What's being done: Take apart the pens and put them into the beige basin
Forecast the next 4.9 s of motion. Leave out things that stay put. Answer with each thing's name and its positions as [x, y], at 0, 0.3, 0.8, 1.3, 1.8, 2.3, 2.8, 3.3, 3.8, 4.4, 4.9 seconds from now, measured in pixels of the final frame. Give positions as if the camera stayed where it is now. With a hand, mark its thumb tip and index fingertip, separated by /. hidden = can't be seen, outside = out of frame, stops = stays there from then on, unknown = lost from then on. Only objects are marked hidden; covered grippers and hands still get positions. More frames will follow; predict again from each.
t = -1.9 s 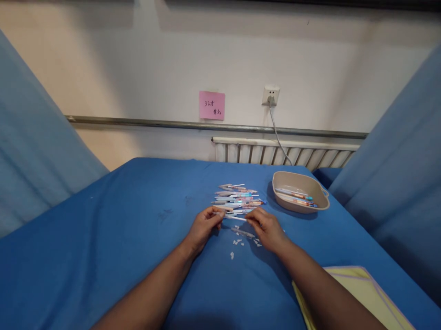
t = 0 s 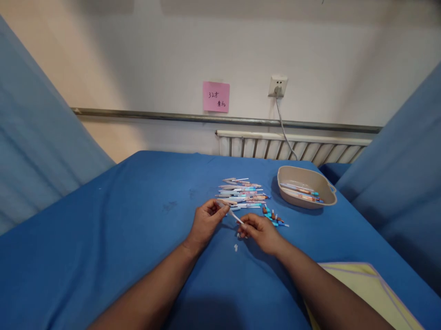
white pen refill: [238, 219] [239, 220] [241, 217] [249, 211] [253, 215] stops
translucent pen grip section: [223, 206] [215, 200] [214, 198] [216, 200] [204, 195] [207, 197] [214, 200] [214, 201] [215, 201] [219, 202] [221, 204]
left hand: [230, 207]/[227, 210] [222, 200]/[218, 207] [220, 199]/[218, 201] [220, 200]/[215, 206] [207, 192]/[205, 200] [214, 195]/[211, 203] [220, 199]/[216, 207] [221, 199]/[217, 208] [221, 200]/[217, 208] [224, 203]/[223, 204] [224, 202]/[222, 206]
right hand: [240, 225]/[238, 226] [240, 225]/[239, 227] [243, 224]/[243, 226] [254, 217]/[252, 219] [259, 217]/[257, 219] [257, 211]/[253, 209] [264, 215]/[256, 211] [260, 212]/[255, 208] [264, 213]/[257, 210] [254, 215]/[251, 218] [256, 212]/[253, 215]

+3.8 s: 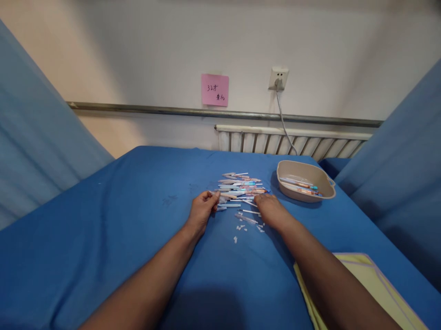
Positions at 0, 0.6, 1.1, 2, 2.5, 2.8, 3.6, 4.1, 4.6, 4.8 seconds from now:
white pen refill: [250, 204] [243, 204] [244, 202] [239, 208] [242, 212] [250, 212] [234, 192] [242, 197] [247, 202] [247, 202]
translucent pen grip section: [214, 194] [218, 195] [220, 197] [227, 207] [231, 210] [235, 216] [227, 201] [232, 205] [235, 209] [235, 209]
teal pen barrel: hidden hidden hidden hidden hidden hidden [266, 215] [265, 197] [266, 193] [265, 193]
left hand: [220, 193]/[217, 202] [223, 196]/[222, 198] [223, 195]/[222, 199] [237, 208]/[234, 207] [240, 213]/[237, 212] [242, 216]/[241, 215] [230, 201]/[231, 198] [235, 207]/[233, 205] [239, 209]/[237, 209] [238, 208]/[236, 208]
right hand: [263, 207]/[256, 203] [253, 208]/[251, 211] [255, 205]/[252, 208] [248, 207]/[245, 207] [254, 205]/[243, 200] [269, 194]/[250, 194] [272, 218]/[267, 217] [264, 195]/[263, 190] [267, 192]/[266, 188] [266, 192]/[267, 187]

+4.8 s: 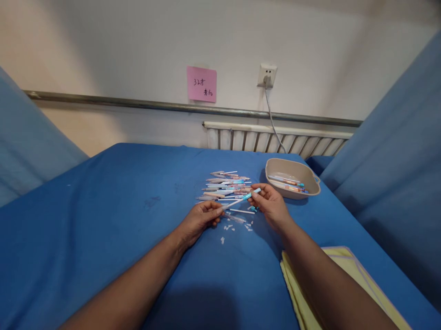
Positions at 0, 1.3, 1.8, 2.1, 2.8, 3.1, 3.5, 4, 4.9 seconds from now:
white pen refill: [234, 204] [233, 204] [232, 212] [231, 213] [231, 214] hidden hidden hidden hidden
teal pen barrel: [252, 193] [255, 200] [246, 209] [244, 210] [242, 212] [239, 213] [240, 214] [234, 218] [239, 215]
left hand: [224, 210]/[223, 210] [224, 211]/[222, 211] [228, 215]/[225, 215] [227, 215]/[226, 217] [230, 218]/[227, 216] [230, 217]/[227, 215] [230, 217]/[227, 217] [231, 220]/[229, 218] [226, 214]/[225, 216]
right hand: [253, 193]/[254, 188] [249, 202]/[249, 201] [242, 211]/[240, 211] [239, 213]/[237, 212] [237, 215]/[235, 215] [236, 218]/[235, 212] [235, 219]/[235, 214] [235, 217]/[238, 223] [235, 218]/[233, 216]

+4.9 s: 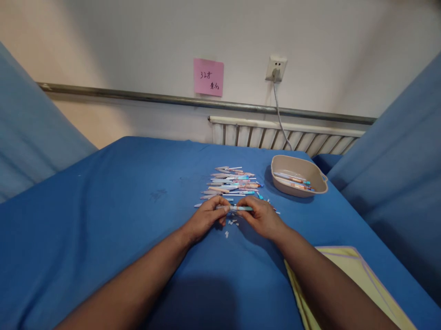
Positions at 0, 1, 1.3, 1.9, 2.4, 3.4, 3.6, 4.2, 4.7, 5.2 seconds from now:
white pen refill: hidden [241, 202] [245, 198] [244, 200] [244, 201] [238, 213] [237, 213] [242, 209] [239, 221] [233, 222]
translucent pen grip section: [225, 208] [225, 203] [223, 201] [225, 203] [224, 203] [230, 216] [229, 215] [221, 203] stops
teal pen barrel: [244, 209] [256, 200] [260, 196] [259, 198] [260, 198] [246, 210] [248, 210] [264, 199] [256, 207] hidden
left hand: [230, 207]/[229, 210] [228, 205]/[231, 203] [225, 203]/[229, 202] [227, 204]/[229, 202] [227, 205]/[230, 202] [237, 219]/[237, 217] [235, 216]/[233, 218] [227, 203]/[224, 207] [229, 205]/[227, 208] [229, 208]/[228, 206]
right hand: [240, 212]/[238, 210] [251, 202]/[250, 203] [254, 199]/[253, 199] [255, 201]/[253, 201] [255, 201]/[253, 202] [243, 215]/[241, 215] [245, 213]/[243, 213] [257, 202]/[257, 202] [255, 210]/[252, 209] [245, 223]/[241, 225]

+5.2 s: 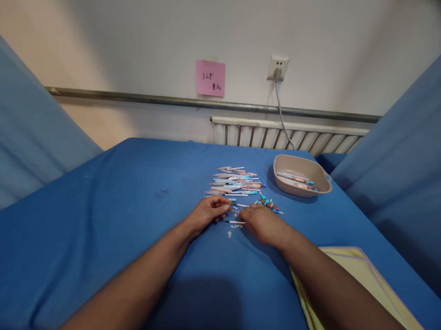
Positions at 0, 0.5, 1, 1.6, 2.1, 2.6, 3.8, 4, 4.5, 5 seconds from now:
white pen refill: [236, 222] [244, 205] [243, 214] [231, 192] [237, 201] [241, 203] [238, 210] [238, 210] hidden hidden
translucent pen grip section: [226, 204] [227, 207] [233, 215] [225, 201] [227, 206] [228, 208] [228, 213] stops
pale pink pen barrel: [245, 214] [245, 214] hidden hidden [266, 188] [262, 196] [250, 206] [249, 208] stops
left hand: [232, 207]/[231, 205] [233, 210]/[232, 208] [242, 220]/[242, 220] [229, 201]/[230, 198] [234, 208]/[235, 206] [234, 210]/[237, 208] [237, 216]/[237, 213] [236, 216]/[238, 215] stops
right hand: [248, 223]/[244, 224] [254, 203]/[252, 207] [240, 216]/[234, 208] [245, 218]/[243, 214] [262, 189]/[261, 191] [260, 196]/[259, 197] [247, 211]/[246, 208] [246, 212]/[247, 210] stops

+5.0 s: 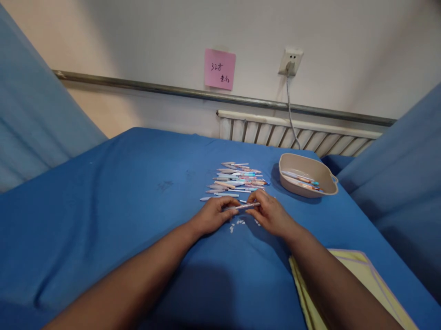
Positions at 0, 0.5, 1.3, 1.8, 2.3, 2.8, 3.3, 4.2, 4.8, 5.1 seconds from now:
translucent pen grip section: [232, 209] [233, 208] [233, 208] [233, 207] [234, 212] [232, 207] [235, 203] [235, 200] [286, 165] [288, 171]
pale pink pen barrel: [249, 205] [249, 206] [243, 207] [250, 205] [246, 212] [250, 206] [247, 201] [242, 199] [297, 169] [298, 175]
left hand: [239, 212]/[243, 210] [240, 211]/[244, 210] [239, 211]/[244, 207] [239, 211]/[244, 208] [241, 215]/[246, 211] [239, 210]/[239, 207] [237, 203]/[234, 211] [237, 201]/[233, 207] [229, 192]/[229, 187] [218, 183]/[217, 181]
right hand: [248, 211]/[248, 205] [248, 210]/[247, 203] [246, 206]/[244, 205] [247, 207]/[245, 202] [247, 205]/[246, 202] [247, 206]/[246, 206] [256, 196]/[248, 198] [242, 205]/[240, 199] [298, 170]/[298, 170] [300, 175]/[301, 172]

